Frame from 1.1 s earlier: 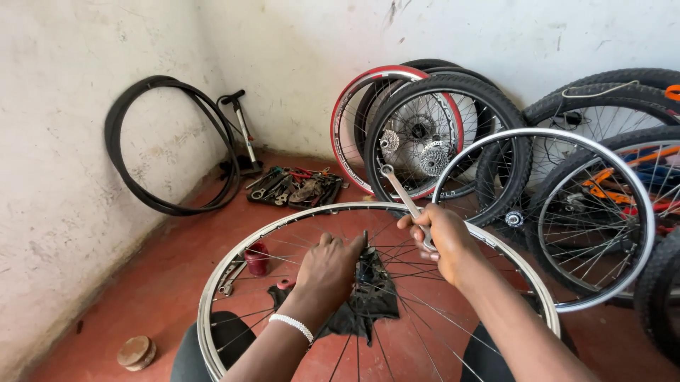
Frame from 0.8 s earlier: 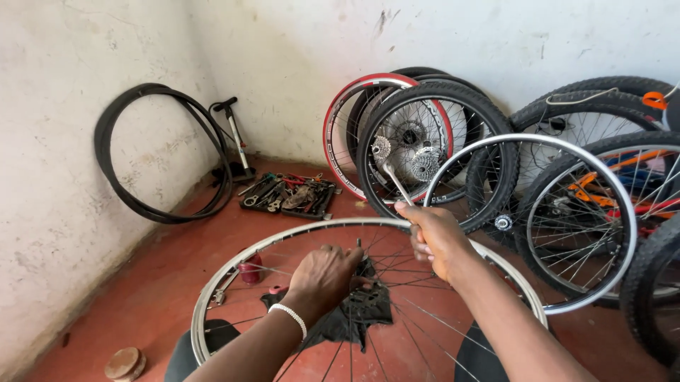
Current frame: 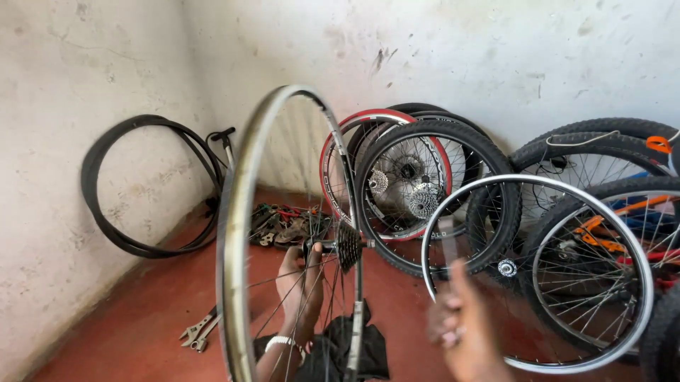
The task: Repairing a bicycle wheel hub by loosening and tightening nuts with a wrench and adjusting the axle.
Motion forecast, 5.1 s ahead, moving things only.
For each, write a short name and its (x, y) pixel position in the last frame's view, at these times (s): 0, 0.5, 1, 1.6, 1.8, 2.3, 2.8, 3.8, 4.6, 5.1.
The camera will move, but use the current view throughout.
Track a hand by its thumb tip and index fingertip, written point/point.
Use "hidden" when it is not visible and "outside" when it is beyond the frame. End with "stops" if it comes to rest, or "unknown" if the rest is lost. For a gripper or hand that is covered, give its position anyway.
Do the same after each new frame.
silver-rimmed bicycle wheel with cassette: (303, 246) (299, 262) (300, 275) (303, 283) (303, 286) (309, 288) (311, 279) (389, 277) (364, 347) (365, 352)
silver combination wrench: (450, 265) (408, 265) (407, 271) (394, 292) (388, 301) (386, 265) (394, 243) (533, 244) (381, 277) (367, 277)
red-handled cone wrench: hidden hidden (337, 346) (348, 353) hidden hidden hidden hidden (254, 347) (259, 342)
left hand: (316, 245)/(314, 256) (313, 263)/(316, 271) (316, 276)/(321, 282) (317, 286)/(324, 292) (319, 290)/(323, 296) (322, 294)/(333, 295) (330, 281)/(333, 299) (340, 284)/(329, 278) (354, 330)/(349, 306) (336, 331)/(344, 311)
right hand: (471, 265)/(460, 305) (405, 268)/(382, 277) (402, 259)/(395, 260) (385, 275)/(378, 278) (377, 276)/(365, 283) (385, 252)/(376, 260) (389, 239)/(387, 255) (533, 239)/(526, 234) (371, 289)/(376, 303) (360, 287)/(379, 307)

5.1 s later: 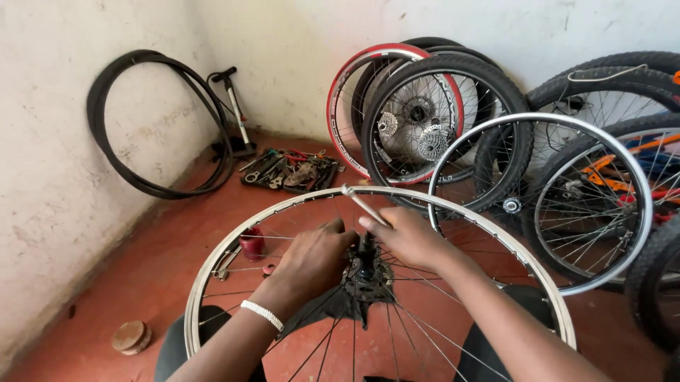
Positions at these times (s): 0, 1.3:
silver combination wrench: (373, 213) (331, 254)
red-handled cone wrench: (272, 270) (322, 218)
left hand: (343, 263)/(350, 245) (321, 213)/(333, 220)
right hand: (366, 222)/(384, 240) (330, 226)/(333, 249)

